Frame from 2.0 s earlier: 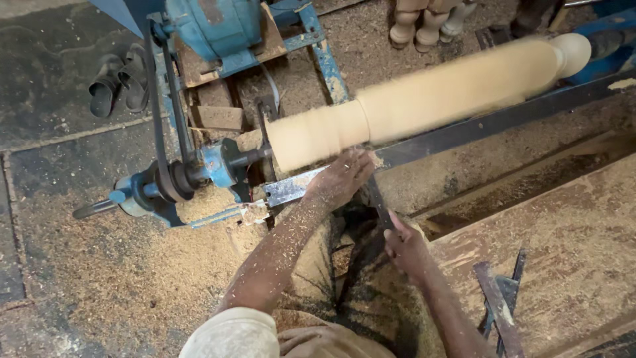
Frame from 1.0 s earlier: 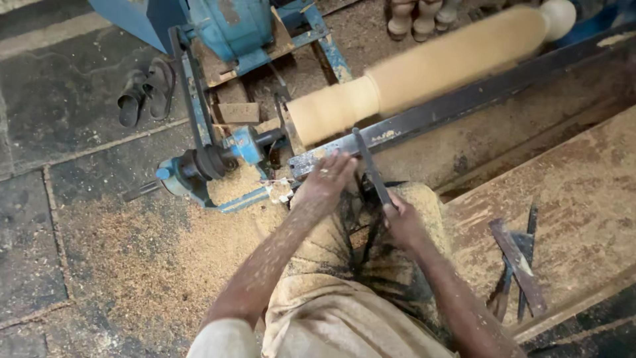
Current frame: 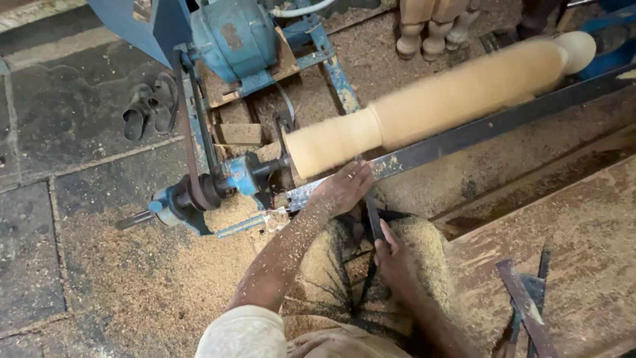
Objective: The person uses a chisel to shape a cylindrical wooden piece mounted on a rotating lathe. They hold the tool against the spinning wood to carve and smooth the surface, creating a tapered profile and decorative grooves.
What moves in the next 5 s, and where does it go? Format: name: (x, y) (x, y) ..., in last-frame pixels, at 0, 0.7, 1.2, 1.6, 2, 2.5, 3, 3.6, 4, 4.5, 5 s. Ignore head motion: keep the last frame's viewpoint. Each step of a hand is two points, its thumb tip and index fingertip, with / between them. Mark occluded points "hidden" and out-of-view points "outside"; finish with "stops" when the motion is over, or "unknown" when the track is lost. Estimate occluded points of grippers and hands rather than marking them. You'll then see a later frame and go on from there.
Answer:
long dark steel turning chisel: (372, 209) (387, 204) (381, 208) (374, 207) (368, 210) (375, 210) (378, 208) (367, 211) (371, 209) (378, 211) (359, 214)
left hand: (351, 190)/(368, 172) (351, 190)/(360, 171) (353, 186)/(366, 171) (347, 190)/(366, 172) (349, 192)/(368, 174) (355, 191)/(367, 173) (350, 189)/(365, 171) (352, 192)/(367, 170) (355, 187)/(369, 170) (346, 186)/(354, 169) (327, 198)/(337, 179)
right hand: (377, 242)/(381, 219) (408, 224)/(400, 204) (397, 234)/(395, 214) (387, 236)/(384, 215) (374, 244)/(378, 227) (390, 241)/(391, 219) (390, 240)/(389, 218) (366, 239)/(369, 220) (376, 240)/(380, 216) (389, 236)/(384, 210) (376, 245)/(373, 221)

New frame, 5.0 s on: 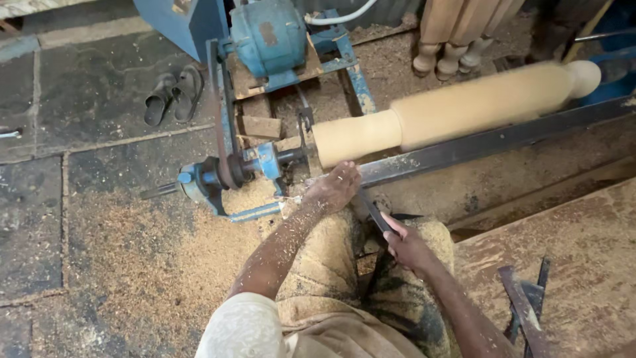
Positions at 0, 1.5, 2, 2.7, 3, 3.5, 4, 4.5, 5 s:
long dark steel turning chisel: (373, 209) (352, 210) (370, 228) (362, 217) (361, 214) (369, 215) (354, 211) (358, 211) (362, 214)
left hand: (342, 193)/(354, 175) (347, 190)/(351, 173) (343, 208)/(362, 195) (350, 195)/(357, 179) (338, 204)/(353, 183) (343, 191)/(350, 180) (332, 177)/(349, 164) (348, 193)/(358, 179) (345, 194)/(359, 180)
right hand: (388, 238)/(386, 216) (363, 239)/(365, 221) (380, 261)/(379, 235) (368, 246)/(369, 223) (371, 244)/(372, 219) (379, 238)/(376, 217) (360, 239)/(360, 220) (362, 239)/(362, 220) (367, 243)/(369, 222)

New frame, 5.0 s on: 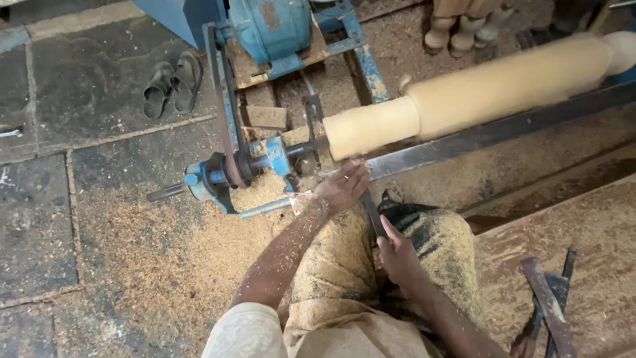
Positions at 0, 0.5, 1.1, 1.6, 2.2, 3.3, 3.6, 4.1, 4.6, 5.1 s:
long dark steel turning chisel: (372, 211) (383, 205) (366, 212) (374, 208) (378, 210) (384, 208) (390, 206) (379, 209) (378, 210) (392, 205)
left hand: (354, 189)/(368, 175) (351, 190)/(362, 170) (359, 185)/(369, 171) (355, 191)/(365, 172) (359, 186)/(379, 171) (372, 182)/(385, 165) (371, 187)/(383, 165) (372, 187)/(385, 167) (376, 188)/(387, 168) (378, 189)/(392, 171)
right hand: (379, 242)/(380, 219) (395, 233)/(391, 209) (368, 242)/(371, 220) (384, 238)/(384, 215) (388, 239)/(386, 216) (394, 235)/(394, 213) (401, 232)/(398, 209) (384, 241)/(387, 221) (375, 242)/(379, 223) (398, 237)/(401, 217)

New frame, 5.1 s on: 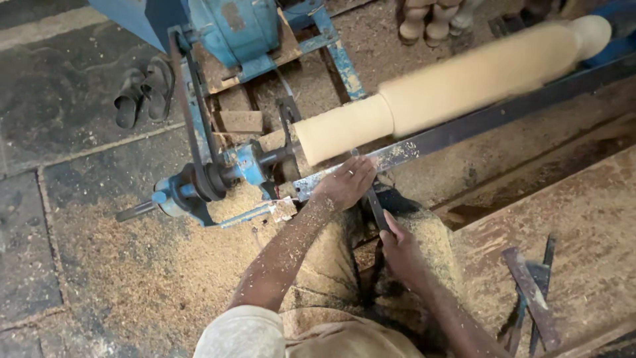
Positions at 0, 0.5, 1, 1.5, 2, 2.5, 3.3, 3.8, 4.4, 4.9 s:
long dark steel turning chisel: (375, 204) (379, 200) (366, 202) (376, 202) (369, 205) (363, 206) (362, 208) (364, 204) (354, 210) (348, 209)
left hand: (359, 188)/(372, 168) (358, 184)/(369, 166) (359, 183)/(370, 168) (346, 182)/(362, 169) (341, 188)/(361, 170) (350, 187)/(368, 170) (341, 186)/(353, 170) (335, 190)/(348, 171) (330, 191)/(354, 175) (324, 193)/(340, 175)
right hand: (383, 236)/(385, 214) (395, 224)/(390, 202) (371, 232)/(372, 213) (389, 226)/(384, 201) (378, 229)/(376, 208) (363, 234)/(368, 213) (373, 235)/(372, 210) (381, 228)/(382, 210) (355, 237)/(357, 215) (356, 238)/(357, 216)

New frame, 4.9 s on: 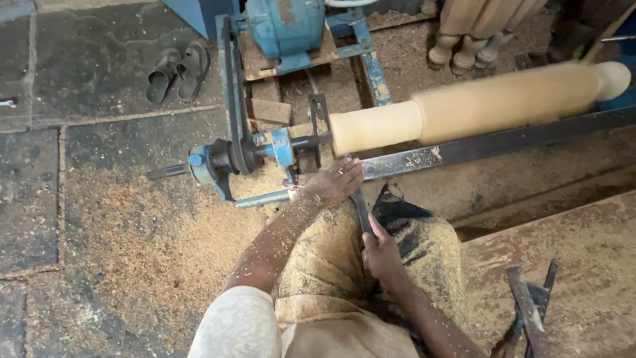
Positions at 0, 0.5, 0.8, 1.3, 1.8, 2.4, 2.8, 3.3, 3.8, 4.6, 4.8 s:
long dark steel turning chisel: (361, 208) (363, 207) (365, 207) (357, 208) (363, 209) (368, 209) (360, 209) (359, 208) (332, 229) (383, 210) (382, 204)
left hand: (339, 190)/(358, 175) (348, 185)/(357, 173) (349, 186)/(358, 172) (347, 188)/(360, 174) (352, 185)/(355, 172) (348, 185)/(356, 171) (348, 187)/(358, 174) (346, 188)/(358, 172) (287, 288)/(288, 249) (341, 201)/(374, 191) (368, 189)/(389, 175)
right hand: (365, 236)/(368, 216) (377, 233)/(376, 210) (374, 231)/(373, 210) (358, 234)/(361, 214) (373, 235)/(373, 211) (379, 230)/(376, 207) (365, 236)/(367, 217) (363, 239)/(367, 221) (358, 254)/(359, 231) (384, 246)/(388, 223) (383, 238)/(388, 219)

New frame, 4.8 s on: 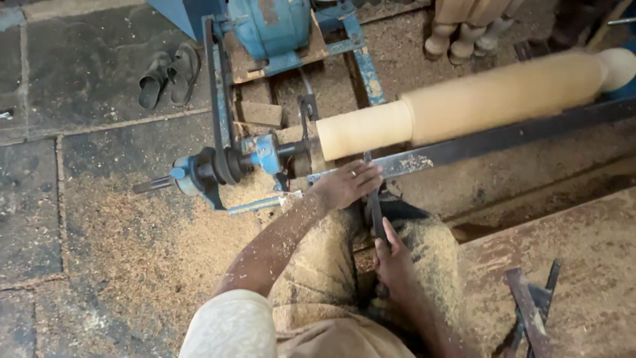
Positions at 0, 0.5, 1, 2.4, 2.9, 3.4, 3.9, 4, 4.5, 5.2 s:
long dark steel turning chisel: (375, 206) (378, 205) (378, 204) (386, 201) (376, 206) (387, 202) (384, 205) (382, 206) (376, 206) (363, 205)
left hand: (360, 191)/(381, 176) (350, 192)/(374, 178) (358, 185)/(362, 175) (347, 181)/(349, 171) (364, 188)/(380, 173) (364, 184)/(375, 170) (361, 188)/(373, 172) (362, 190)/(375, 174) (363, 189)/(379, 171) (349, 187)/(367, 172)
right hand: (376, 242)/(382, 221) (390, 240)/(390, 215) (395, 238)/(392, 213) (403, 218)/(393, 199) (377, 239)/(382, 219) (400, 234)/(400, 208) (397, 236)/(398, 214) (388, 235)/(389, 213) (377, 240)/(381, 220) (366, 237)/(370, 215)

